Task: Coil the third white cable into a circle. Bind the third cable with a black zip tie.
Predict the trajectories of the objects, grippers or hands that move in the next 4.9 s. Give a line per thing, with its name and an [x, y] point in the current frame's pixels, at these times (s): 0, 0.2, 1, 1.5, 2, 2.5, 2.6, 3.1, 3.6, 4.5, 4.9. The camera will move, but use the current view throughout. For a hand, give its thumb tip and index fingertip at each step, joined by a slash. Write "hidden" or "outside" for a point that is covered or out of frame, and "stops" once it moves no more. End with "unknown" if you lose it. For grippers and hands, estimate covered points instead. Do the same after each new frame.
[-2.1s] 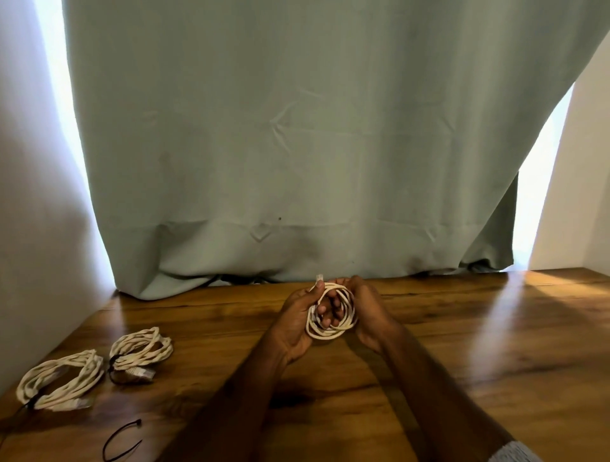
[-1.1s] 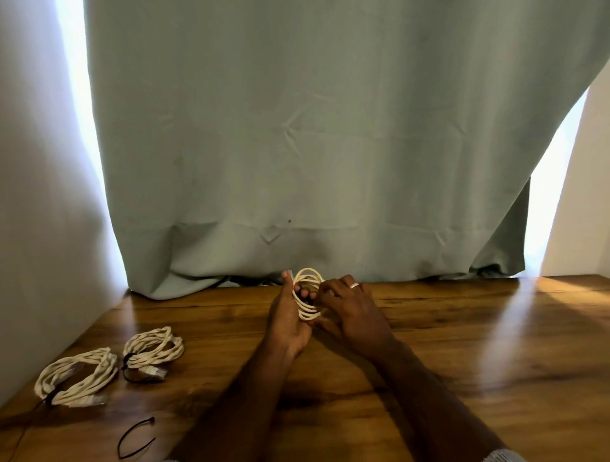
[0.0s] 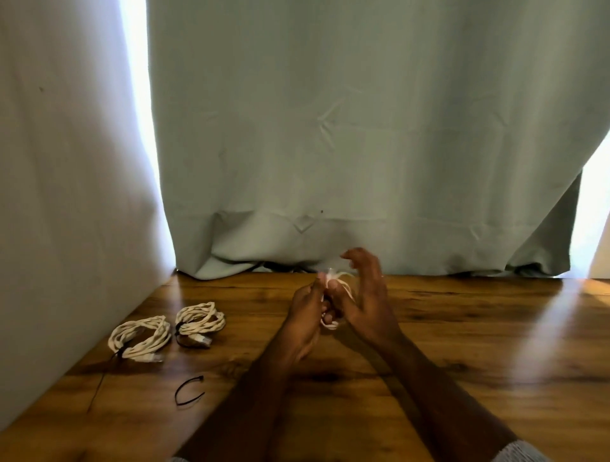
white coiled cable: [335, 300] [322, 322] [188, 342] [165, 347] [249, 320] [306, 305] [308, 305] [322, 308] [321, 306] [322, 313] [323, 311]
black zip tie: [181, 387] [181, 387] [181, 387] [184, 385] [279, 325] [328, 295] [319, 302] [323, 293] [323, 293] [328, 292] [331, 291]
left hand: [323, 274]/[339, 292] [311, 274]/[335, 299] [181, 304]/[192, 330] [144, 311]/[157, 327] [232, 289]/[239, 304] [291, 278]/[299, 292] [298, 279]/[305, 293] [309, 277]/[318, 290] [308, 274]/[317, 290] [326, 275]/[322, 288] [316, 278]/[323, 298]
right hand: [330, 278]/[338, 259] [315, 272]/[321, 296] [206, 285]/[197, 311] [202, 381]/[194, 375] [287, 317]/[287, 319] [334, 293]/[329, 292] [322, 305]/[317, 303] [333, 285]/[327, 285] [335, 293]/[325, 290] [337, 304]/[329, 298] [340, 301]/[335, 295]

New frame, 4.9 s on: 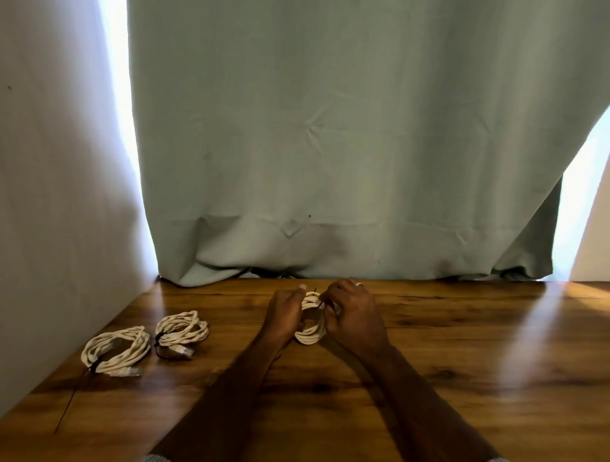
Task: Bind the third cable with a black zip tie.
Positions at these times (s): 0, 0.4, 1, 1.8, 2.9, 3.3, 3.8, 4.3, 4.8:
white coiled cable: [310, 318] [309, 317] [313, 321] [326, 331] [324, 338] [325, 339] [317, 333] [321, 332] [324, 330]
black zip tie: [317, 298] [315, 293] [322, 299] [330, 307] [329, 310] [325, 320] [316, 312] [320, 309] [323, 306]
left hand: [303, 285]/[310, 305] [305, 286]/[315, 300] [310, 288]/[321, 300] [328, 295]/[330, 309] [322, 309]/[325, 313] [323, 310]/[327, 313] [314, 301]/[316, 304] [318, 299]/[322, 300] [321, 296]/[325, 297]
right hand: [327, 309]/[321, 302] [319, 309]/[314, 308] [316, 308]/[311, 302] [331, 298]/[329, 298] [331, 311]/[329, 292] [332, 314]/[327, 308] [317, 329]/[316, 314] [321, 324]/[311, 319] [332, 313]/[319, 311]

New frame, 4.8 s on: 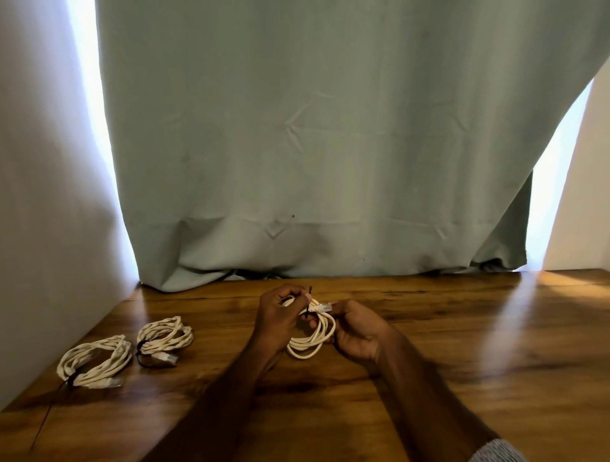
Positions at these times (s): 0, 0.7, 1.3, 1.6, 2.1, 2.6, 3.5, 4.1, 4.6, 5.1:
white coiled cable: [310, 330] [312, 332] [315, 339] [311, 342] [311, 333] [314, 328] [310, 332] [311, 338] [313, 338] [318, 327]
black zip tie: [308, 306] [311, 307] [316, 311] [314, 314] [315, 303] [312, 299] [308, 303] [310, 307] [315, 309] [320, 296]
left hand: [306, 296]/[310, 297] [310, 296]/[313, 297] [316, 306]/[321, 307] [314, 309]/[319, 310] [312, 301]/[315, 302] [310, 291]/[316, 295] [308, 296]/[314, 303] [313, 301]/[310, 310] [318, 303]/[316, 316] [324, 300]/[321, 287]
right hand: [317, 312]/[305, 311] [315, 315]/[307, 313] [318, 304]/[313, 303] [315, 304]/[310, 304] [316, 295]/[313, 295] [316, 294]/[313, 288] [314, 297]/[310, 289] [313, 305]/[310, 290] [318, 301]/[314, 299] [323, 283]/[321, 286]

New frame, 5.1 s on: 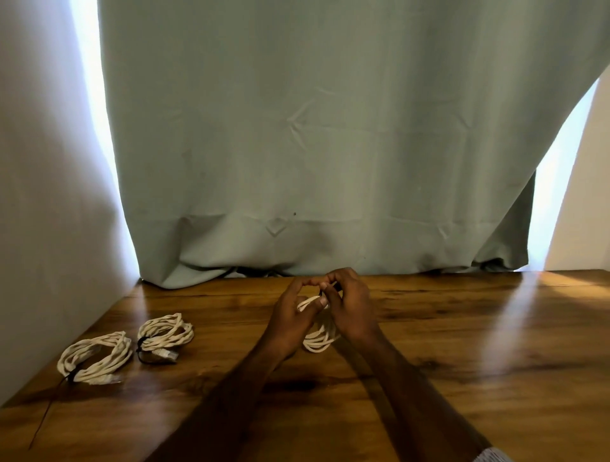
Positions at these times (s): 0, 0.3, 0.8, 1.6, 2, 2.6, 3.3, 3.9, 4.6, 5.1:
white coiled cable: [319, 325] [322, 319] [316, 319] [318, 320] [311, 313] [319, 317] [317, 329] [320, 331] [320, 332] [320, 326]
black zip tie: [321, 294] [325, 290] [316, 294] [320, 295] [319, 299] [325, 299] [322, 306] [327, 308] [326, 310] [323, 302]
left hand: [325, 298]/[323, 286] [327, 298]/[328, 289] [315, 294]/[313, 301] [315, 291]/[322, 291] [316, 301]/[319, 298] [327, 311]/[327, 295] [327, 313]/[327, 306] [329, 315]/[329, 307] [327, 314]/[330, 305] [325, 307]/[324, 300]
right hand: [325, 281]/[322, 284] [329, 274]/[326, 277] [317, 286]/[314, 278] [322, 288]/[318, 295] [319, 291]/[315, 298] [330, 284]/[328, 289] [324, 306]/[321, 302] [340, 306]/[332, 303] [325, 312]/[330, 306] [325, 297]/[327, 296]

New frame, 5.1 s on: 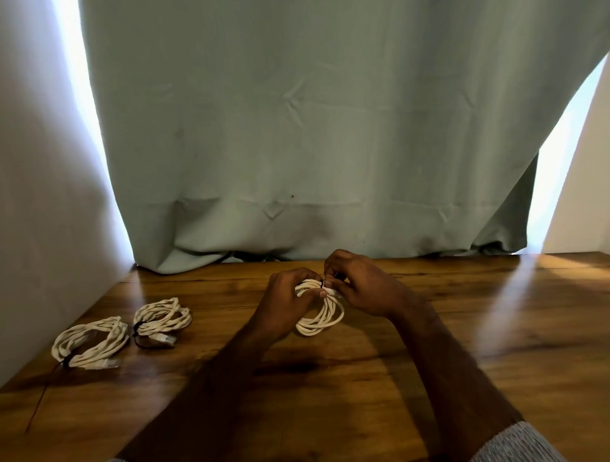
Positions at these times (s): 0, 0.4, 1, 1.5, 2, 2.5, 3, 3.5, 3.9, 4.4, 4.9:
white coiled cable: [319, 309] [320, 307] [319, 309] [325, 311] [327, 316] [328, 315] [334, 324] [308, 308] [287, 312] [165, 329] [156, 331]
black zip tie: [322, 285] [321, 284] [322, 285] [327, 287] [332, 292] [333, 290] [340, 301] [308, 283] [287, 290] [174, 303] [167, 308]
left hand: [325, 290]/[324, 283] [325, 289]/[323, 283] [326, 291]/[324, 283] [332, 294]/[330, 286] [335, 299]/[333, 290] [336, 298]/[334, 288] [348, 311]/[346, 298] [310, 287]/[307, 285] [275, 276]/[277, 275] [75, 296]/[81, 301] [95, 333]/[55, 345]
right hand: [325, 280]/[327, 279] [321, 278]/[320, 279] [330, 283]/[321, 281] [331, 285]/[328, 281] [340, 291]/[334, 288] [340, 291]/[337, 290] [344, 304]/[344, 293] [312, 295]/[306, 276] [292, 294]/[289, 287] [173, 307]/[178, 304] [166, 307]/[171, 302]

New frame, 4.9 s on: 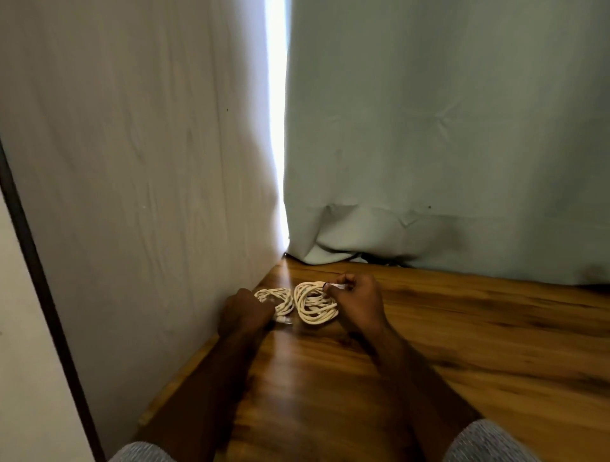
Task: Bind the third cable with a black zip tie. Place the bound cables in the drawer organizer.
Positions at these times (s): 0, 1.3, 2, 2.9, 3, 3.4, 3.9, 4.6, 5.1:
white coiled cable: [316, 304] outside hidden hidden hidden hidden hidden hidden hidden
black zip tie: [325, 288] outside hidden hidden hidden hidden hidden hidden hidden
white twisted coiled cable: [274, 303] outside hidden hidden hidden hidden hidden hidden hidden
left hand: [278, 297]/[252, 300] outside unknown
right hand: [324, 287]/[328, 284] outside unknown

